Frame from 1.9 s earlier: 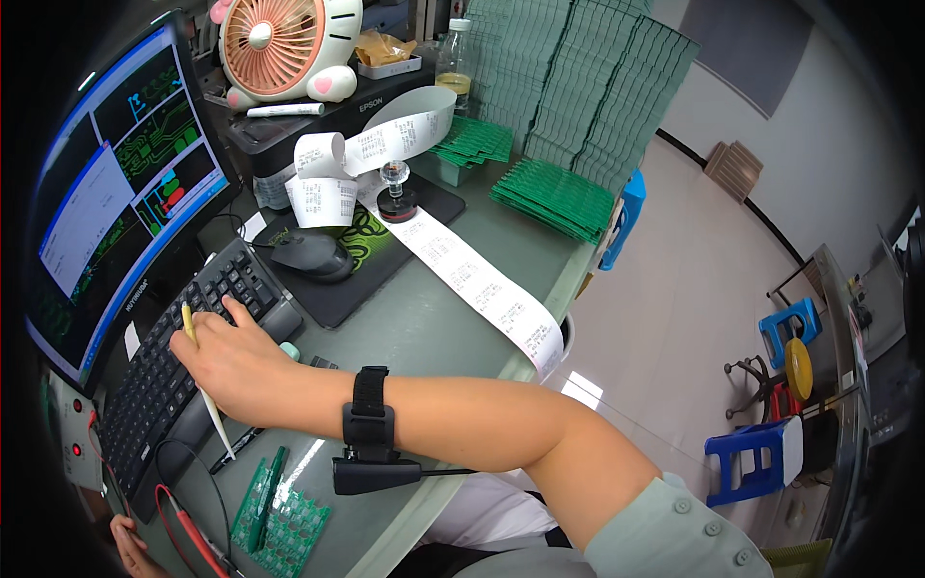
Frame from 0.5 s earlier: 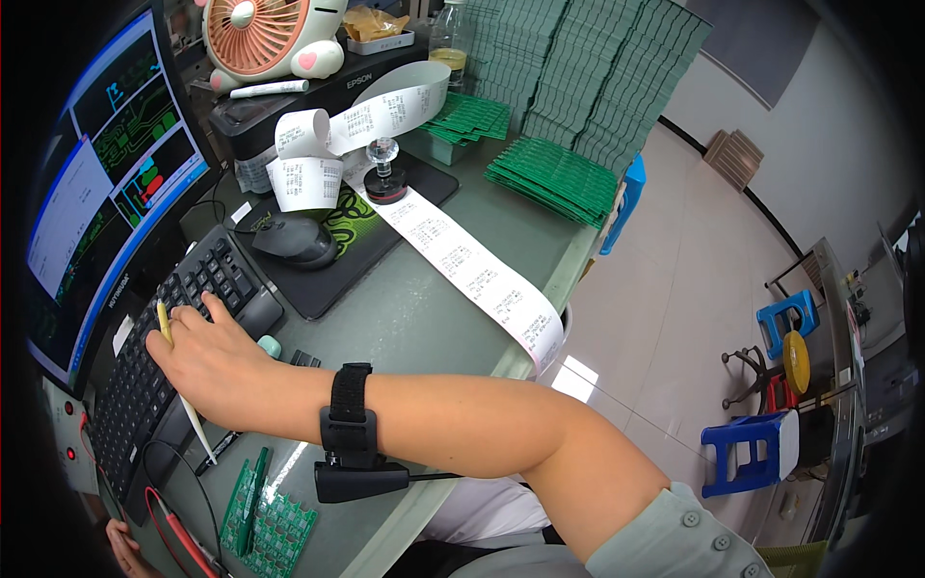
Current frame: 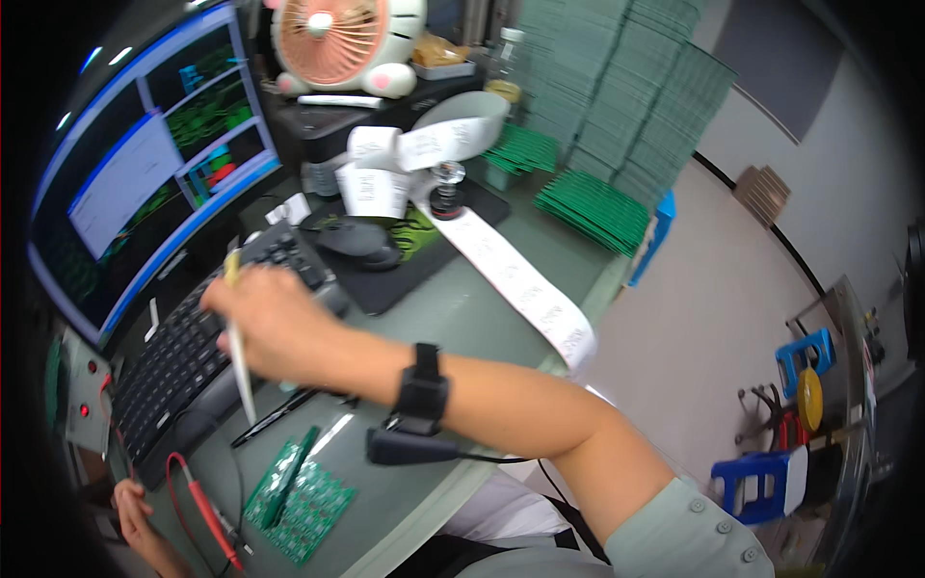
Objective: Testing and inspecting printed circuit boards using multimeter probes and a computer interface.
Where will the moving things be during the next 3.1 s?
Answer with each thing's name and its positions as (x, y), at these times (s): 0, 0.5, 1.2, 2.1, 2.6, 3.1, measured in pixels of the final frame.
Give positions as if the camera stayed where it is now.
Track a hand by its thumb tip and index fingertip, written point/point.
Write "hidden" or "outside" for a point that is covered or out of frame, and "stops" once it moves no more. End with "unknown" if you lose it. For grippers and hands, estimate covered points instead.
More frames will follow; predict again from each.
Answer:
white craft knife with yellow tip: (237, 344) (316, 254) (314, 227) (335, 256) (349, 461) (332, 480)
red test probe: (215, 526) (215, 526) (215, 526) (220, 524) (149, 556) hidden
gray test probe: (228, 526) (228, 526) (228, 526) (233, 524) (138, 534) hidden
green marker pen: (291, 477) (291, 477) (291, 477) (291, 477) (286, 493) (223, 442)
green circuit board panel: (299, 503) (299, 503) (299, 503) (299, 503) (299, 503) (281, 489)
left hand: (125, 490)/(140, 499) (140, 489)/(163, 512) (142, 489)/(165, 513) (243, 508)/(229, 527) (149, 525)/(158, 526) unknown
right hand: (231, 344)/(222, 311) (287, 246)/(296, 246) (288, 220)/(300, 217) (312, 247)/(328, 243) (306, 466)/(305, 451) (331, 507)/(293, 474)

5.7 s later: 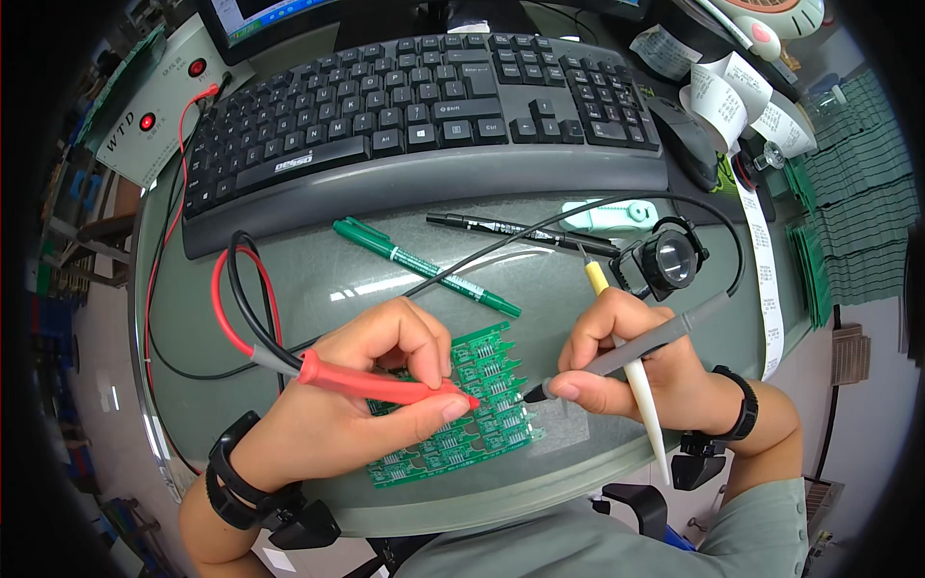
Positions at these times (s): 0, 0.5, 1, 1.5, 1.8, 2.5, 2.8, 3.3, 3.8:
white craft knife with yellow tip: (636, 376) (634, 376) (633, 379) (677, 377) (721, 181) (514, 342) (510, 337) (649, 384) (639, 374)
red test probe: (383, 386) (384, 386) (385, 393) (393, 375) (407, 362) (408, 349) (418, 346) (403, 359) (392, 381)
gray test probe: (624, 354) (624, 355) (622, 358) (327, 318) (357, 307) (353, 290) (446, 268) (621, 368) (625, 360)
left hand: (463, 409)/(427, 387) (464, 408)/(429, 385) (463, 408)/(428, 389) (467, 399)/(452, 374) (466, 390)/(451, 369) (468, 376)/(459, 356) (466, 375)/(471, 344) (468, 385)/(448, 366) (463, 397)/(431, 377)
right hand: (553, 399)/(584, 360) (552, 399)/(583, 360) (552, 398)/(586, 369) (631, 412)/(535, 303) (664, 132)/(651, 132) (429, 366)/(424, 299) (432, 364)/(449, 291) (567, 423)/(576, 394) (558, 406)/(589, 376)

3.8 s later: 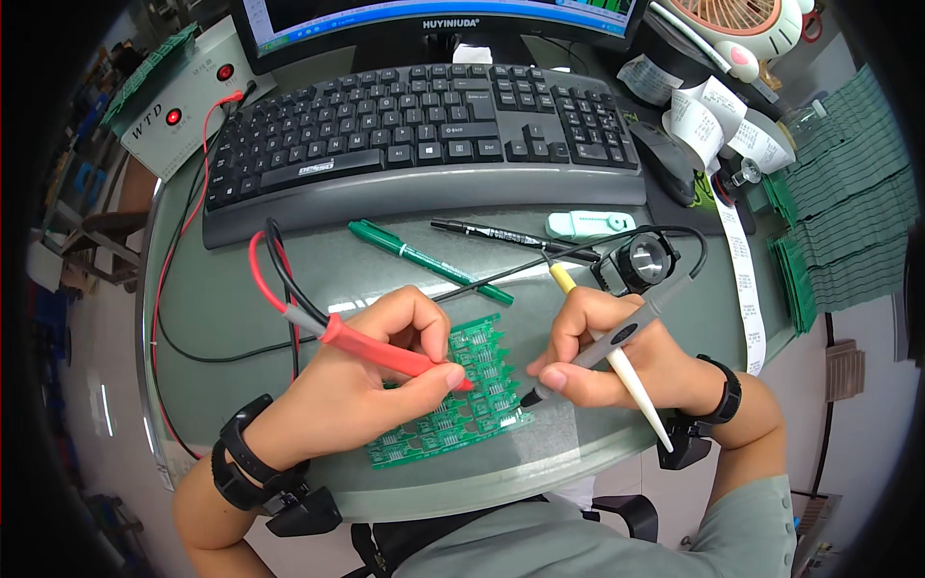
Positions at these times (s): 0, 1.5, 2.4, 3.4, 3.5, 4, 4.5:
white craft knife with yellow tip: (617, 358) (614, 360) (608, 364) (607, 364) (608, 365) (604, 364) (670, 247)
red test probe: (395, 358) (392, 366) (397, 372) (398, 372) (398, 373) (397, 376) (334, 318)
gray test probe: (604, 345) (603, 347) (603, 348) (602, 348) (602, 349) (595, 347) (281, 242)
left hand: (458, 375)/(430, 357) (459, 391)/(428, 369) (467, 398)/(432, 372) (469, 396)/(434, 376) (468, 401)/(434, 375) (465, 404)/(437, 374) (400, 330)/(390, 300)
right hand: (544, 388)/(572, 361) (540, 382)/(563, 363) (535, 390)/(566, 364) (536, 386)/(561, 364) (536, 387)/(562, 366) (531, 382)/(561, 362) (590, 209)/(578, 221)

